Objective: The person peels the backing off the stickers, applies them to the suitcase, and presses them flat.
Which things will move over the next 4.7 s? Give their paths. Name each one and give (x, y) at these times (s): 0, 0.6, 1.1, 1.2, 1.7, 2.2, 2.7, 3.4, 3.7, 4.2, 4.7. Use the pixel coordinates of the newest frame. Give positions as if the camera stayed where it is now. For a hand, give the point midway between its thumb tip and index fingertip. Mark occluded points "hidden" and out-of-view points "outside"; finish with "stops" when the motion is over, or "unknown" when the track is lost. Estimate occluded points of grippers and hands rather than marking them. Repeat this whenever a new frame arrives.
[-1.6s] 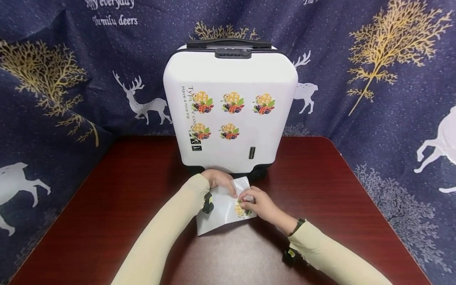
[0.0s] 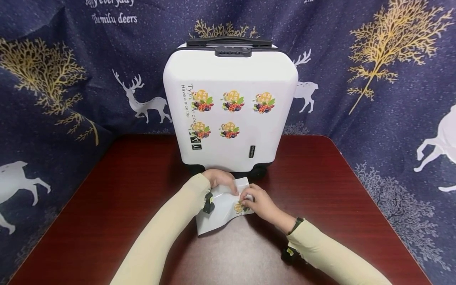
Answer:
right hand: (240, 204) (241, 204) (242, 202) (242, 202) (243, 202) (243, 206) (244, 208) (246, 211) (246, 212) (248, 212) (248, 209)

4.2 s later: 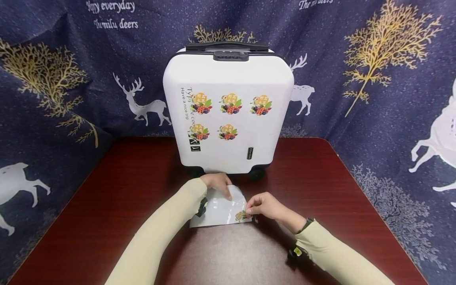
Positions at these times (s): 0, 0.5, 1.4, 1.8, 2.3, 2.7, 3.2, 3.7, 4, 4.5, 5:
colorful fruit sticker: (242, 215) (244, 213) (252, 180) (249, 174) (251, 163) (253, 153) (255, 142) (254, 138) (254, 135) stops
left hand: (230, 198) (229, 198) (236, 192) stops
right hand: (246, 213) (246, 210) (260, 179) (257, 174) (258, 164) (261, 156) (263, 146) (262, 140) (263, 137) (263, 135) (261, 133)

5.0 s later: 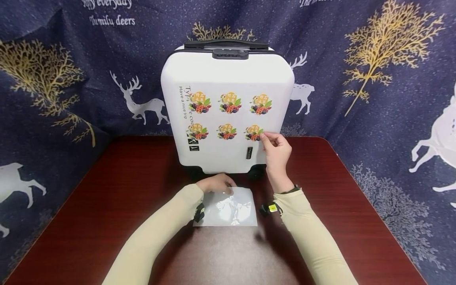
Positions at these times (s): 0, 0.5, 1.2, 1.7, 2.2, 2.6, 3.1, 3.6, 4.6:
left hand: (232, 194) (233, 194) (232, 195) (232, 194) (232, 194) (231, 194) (232, 194) (213, 198) (198, 197)
right hand: (261, 133) (261, 132) (261, 132) (262, 133) (262, 139) (252, 168) (247, 192) (251, 195) (250, 197)

